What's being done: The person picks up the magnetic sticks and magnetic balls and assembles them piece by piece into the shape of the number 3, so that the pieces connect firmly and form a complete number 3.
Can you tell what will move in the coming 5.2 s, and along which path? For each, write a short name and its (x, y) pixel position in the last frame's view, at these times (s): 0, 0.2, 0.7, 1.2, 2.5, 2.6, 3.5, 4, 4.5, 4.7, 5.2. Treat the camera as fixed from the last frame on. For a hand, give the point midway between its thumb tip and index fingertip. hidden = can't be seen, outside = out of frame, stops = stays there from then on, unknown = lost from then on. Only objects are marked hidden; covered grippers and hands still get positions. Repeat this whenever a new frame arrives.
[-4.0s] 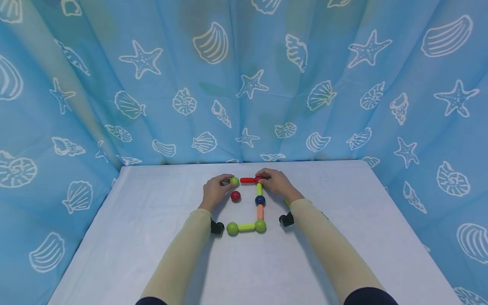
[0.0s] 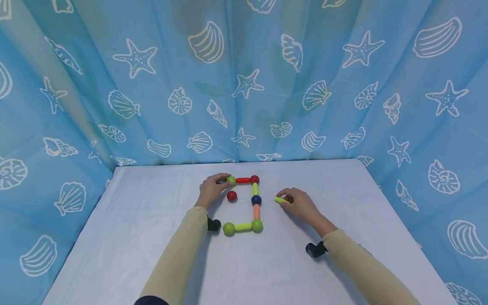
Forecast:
lime green magnetic stick: (282, 201) (280, 201) (279, 202) (278, 202) (259, 195) (256, 194) (243, 199) stops
right hand: (282, 199) (279, 199) (278, 200) (278, 200) (259, 194) (256, 194) (244, 198) stops

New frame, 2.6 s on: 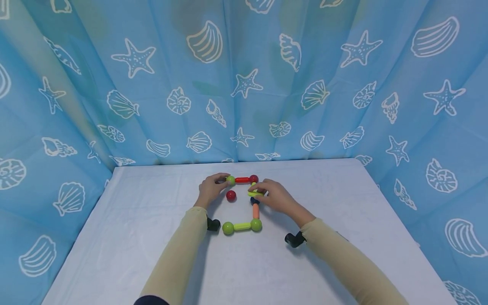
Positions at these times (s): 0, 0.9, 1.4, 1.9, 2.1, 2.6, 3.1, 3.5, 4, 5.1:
lime green magnetic stick: (255, 194) (243, 199) stops
right hand: (255, 193) (243, 197) (243, 199) (243, 198) (243, 198) (243, 198) (244, 198) (249, 196) (256, 197) (256, 197)

